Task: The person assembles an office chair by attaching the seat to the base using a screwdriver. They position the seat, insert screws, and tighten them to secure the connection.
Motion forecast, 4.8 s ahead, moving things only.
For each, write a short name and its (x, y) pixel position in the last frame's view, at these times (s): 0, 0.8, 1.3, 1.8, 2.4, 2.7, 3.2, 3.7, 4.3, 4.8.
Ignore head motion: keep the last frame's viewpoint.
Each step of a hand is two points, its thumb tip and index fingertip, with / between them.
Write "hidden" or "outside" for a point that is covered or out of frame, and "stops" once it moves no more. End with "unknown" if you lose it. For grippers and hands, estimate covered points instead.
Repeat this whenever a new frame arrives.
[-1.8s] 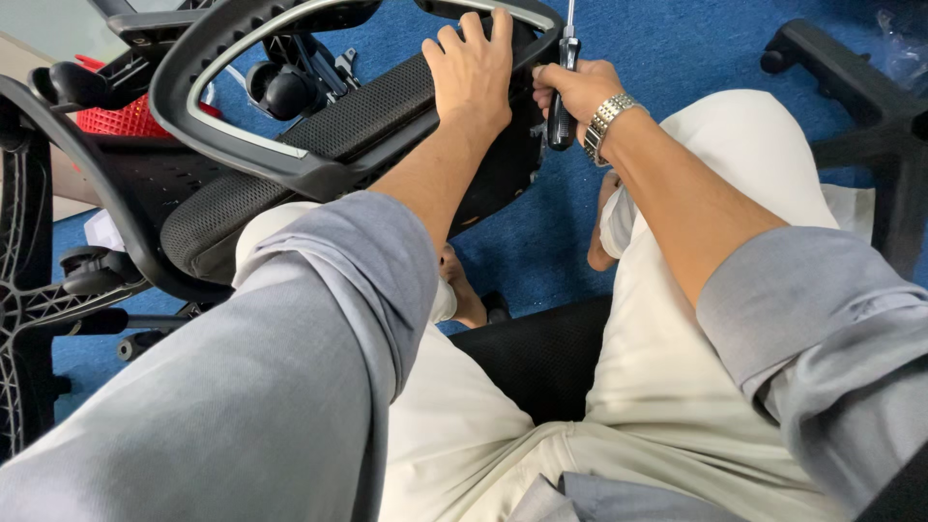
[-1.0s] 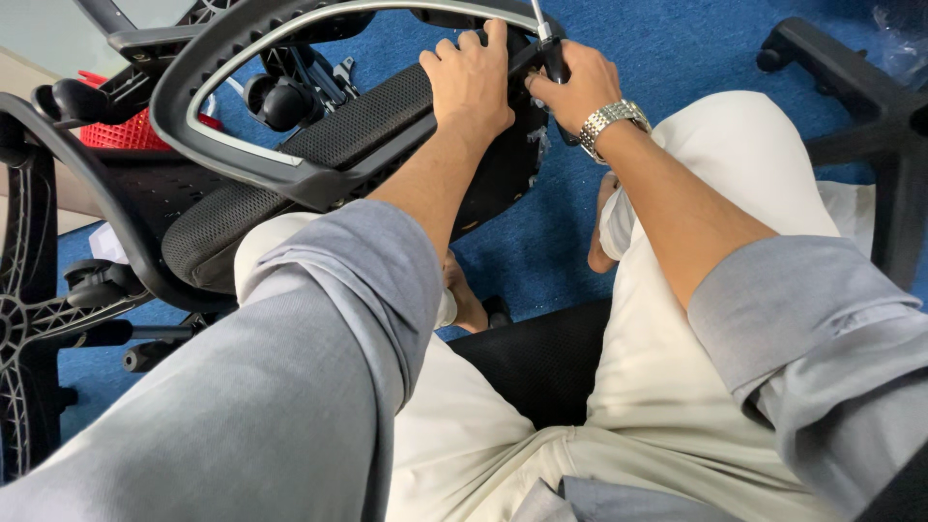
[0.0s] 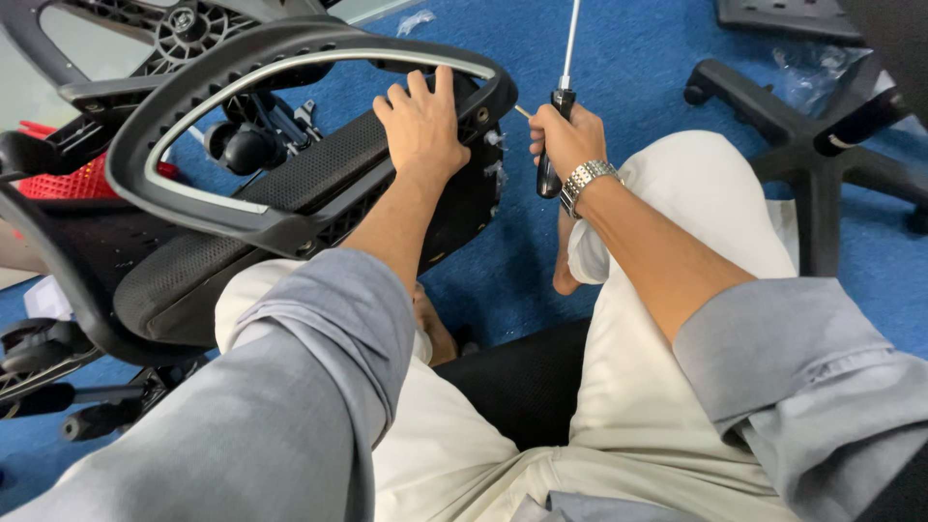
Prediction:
black-handled screwdriver: (563, 104) (613, 110) (635, 124) (759, 85) outside outside outside outside (616, 126) (523, 140)
black loop armrest with silver trim: (302, 133) (267, 134) (278, 134) (304, 148) (304, 148) (304, 148) (304, 148) (304, 148) (304, 148) (299, 159)
black mesh seat cushion: (312, 218) (294, 227) (296, 228) (318, 254) stops
brass screw: (522, 112) hidden hidden (683, 97) (876, 62) outside outside outside hidden hidden
left hand: (456, 151)/(440, 72) (433, 155)/(419, 62) (442, 158)/(410, 60) (671, 94)/(653, 89) (802, 99)/(773, 73) (803, 99)/(783, 81) (824, 77)/(813, 69) (780, 91)/(771, 84) (447, 156)/(430, 163) (293, 219)/(252, 259)
right hand: (538, 115)/(537, 124) (574, 122)/(575, 125) (599, 135)/(597, 140) (707, 92)/(702, 93) (875, 87)/(884, 84) outside outside outside (583, 129)/(581, 134) (484, 112)/(503, 145)

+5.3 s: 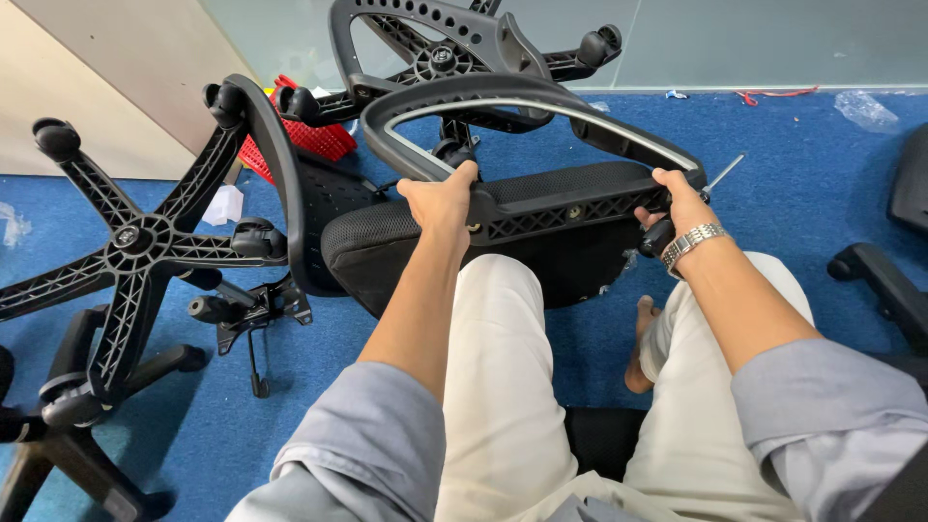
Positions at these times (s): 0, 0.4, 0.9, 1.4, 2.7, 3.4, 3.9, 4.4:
black-handled screwdriver: (687, 209) (691, 134) (614, 82) (601, 83) (668, 263) (767, 321) (771, 352) (793, 330)
black loop armrest with silver trim: (525, 157) (521, 80) (485, 48) (468, 49) (448, 36) stops
black mesh seat cushion: (493, 239) (493, 239) (493, 239) (493, 239) (550, 202) (670, 179) (597, 245) (614, 225)
left hand: (474, 168)/(424, 179) (445, 105)/(407, 109) (395, 52)/(362, 50) (396, 54)/(367, 71) (549, 213)/(533, 159) (582, 42)/(549, 49) (459, 105)/(447, 117) (490, 152)/(478, 107)
right hand: (660, 169)/(661, 190) (657, 100)/(654, 125) (583, 47)/(584, 68) (576, 50)/(573, 76) (646, 259)/(641, 264) (760, 282)/(759, 318) (739, 317)/(735, 353) (755, 317)/(749, 348)

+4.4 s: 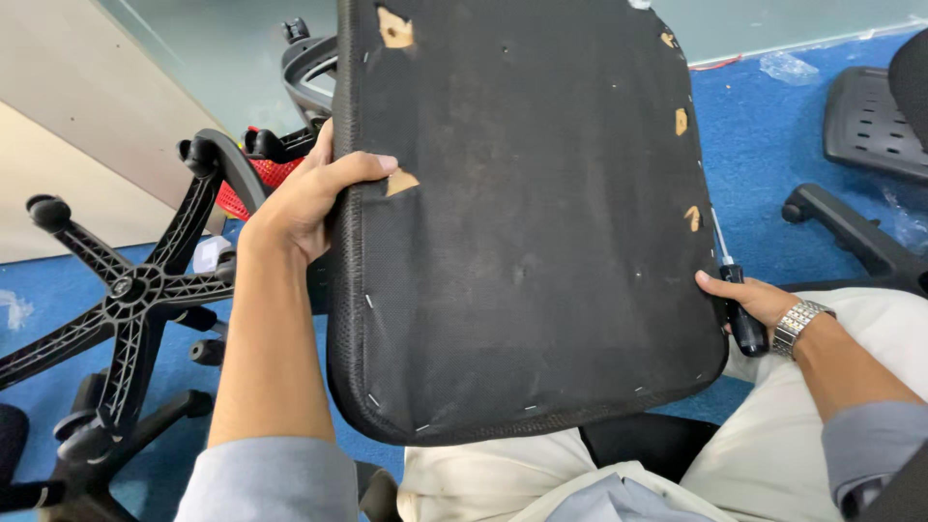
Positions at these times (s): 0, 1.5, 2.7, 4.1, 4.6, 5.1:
black-handled screwdriver: (732, 280) (642, 228) (596, 217) (592, 174) (590, 170) (597, 171)
black mesh seat cushion: (525, 210) (600, 200) (530, 210) (520, 247) (517, 235) (519, 235)
left hand: (379, 161)/(370, 121) (603, 214)/(617, 141) (482, 250)/(449, 190) (482, 241)/(455, 186) (493, 216)/(460, 177) (449, 163)/(425, 154)
right hand: (695, 274)/(698, 305) (622, 210)/(607, 209) (572, 214)/(575, 199) (572, 198)/(585, 153) (565, 190)/(581, 145) (581, 191)/(580, 151)

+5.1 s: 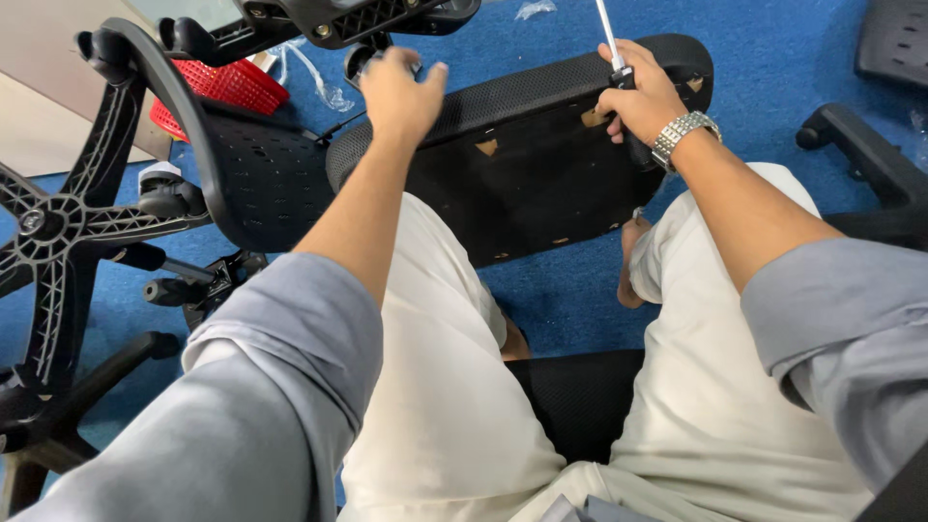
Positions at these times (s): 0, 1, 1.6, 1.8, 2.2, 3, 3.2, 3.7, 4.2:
black-handled screwdriver: (622, 78) (626, 62) (632, 64) (645, 56) (777, 25) (827, 29) (824, 34) (791, 21) (762, 30)
black loop armrest with silver trim: (341, 12) outside outside outside outside (598, 36) (600, 39) (565, 37) (536, 44)
black mesh seat cushion: (522, 157) (508, 121) (519, 126) (526, 131) (540, 156) stops
left hand: (441, 65)/(411, 54) outside/(279, 8) outside (377, 12)/(374, 37) (433, 45)/(415, 61) (505, 102)/(473, 110) (511, 105)/(471, 115) (485, 89)/(427, 114) (430, 105)/(373, 127)
right hand: (599, 103)/(602, 51) (605, 92)/(606, 39) (608, 77)/(613, 39) (619, 64)/(625, 31) outside/(746, 1) (784, 26)/(776, 36) (780, 30)/(773, 46) (745, 10)/(755, 50) (721, 16)/(726, 22)

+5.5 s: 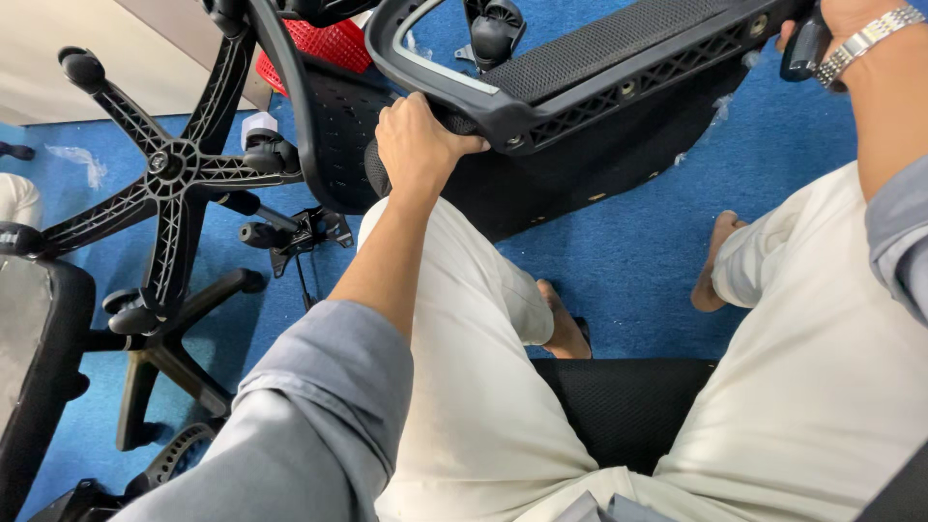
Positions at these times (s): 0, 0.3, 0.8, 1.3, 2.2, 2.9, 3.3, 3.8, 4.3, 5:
black-handled screwdriver: (806, 36) (799, 35) (788, 32) (773, 23) outside outside (880, 175) (728, 182) (538, 190) (400, 130)
black loop armrest with silver trim: (573, 43) (581, 53) (564, 39) (542, 21) (542, 66) (542, 66) (542, 66) (542, 66) (542, 66) (548, 58)
brass screw: hidden hidden hidden hidden hidden hidden hidden (807, 147) (615, 170) (527, 169)
left hand: (482, 144)/(430, 121) (494, 151)/(436, 118) (512, 156)/(432, 37) (521, 132)/(478, 55) outside outside (916, 186)/(896, 157) (773, 150)/(754, 145) (561, 173)/(539, 141) (458, 101)/(425, 135)

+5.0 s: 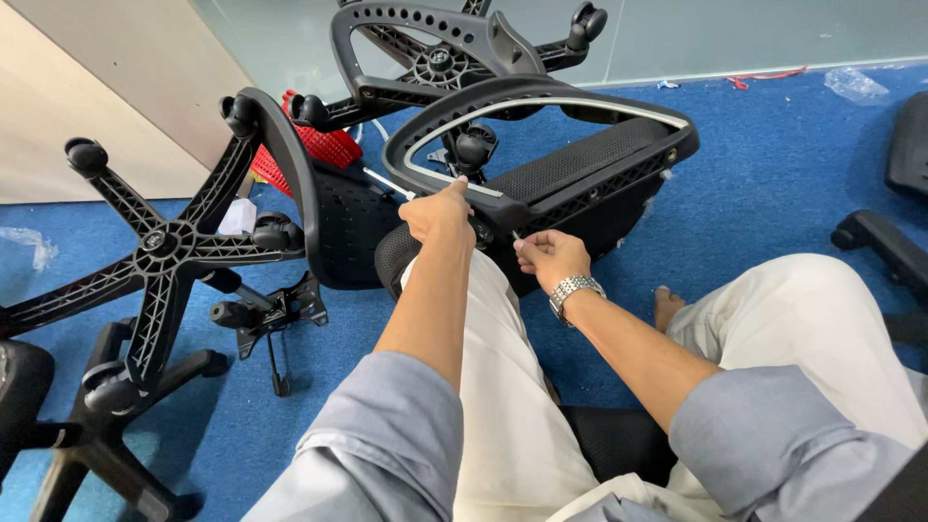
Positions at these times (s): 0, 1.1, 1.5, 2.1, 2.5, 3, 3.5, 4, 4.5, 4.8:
black-handled screwdriver: (412, 197) (432, 203) (435, 204) (438, 203) stops
black loop armrest with silver trim: (534, 152) (556, 153) (559, 153) (562, 156) (562, 155) (565, 159) (566, 160) (583, 163) (588, 168) (594, 170)
left hand: (463, 177)/(432, 203) (487, 175)/(448, 194) (484, 196)/(452, 189) (483, 204)/(454, 186) (482, 195)/(458, 181) (486, 203)/(463, 187) (482, 196)/(466, 191) (483, 181)/(467, 202) (487, 197)/(461, 208) (486, 198)/(460, 211)
right hand: (519, 243)/(523, 246) (523, 238)/(528, 240) (528, 241)/(540, 242) (520, 246)/(544, 250) (524, 243)/(529, 207) (525, 245)/(535, 221) (529, 243)/(535, 225) (533, 249)/(541, 230) stops

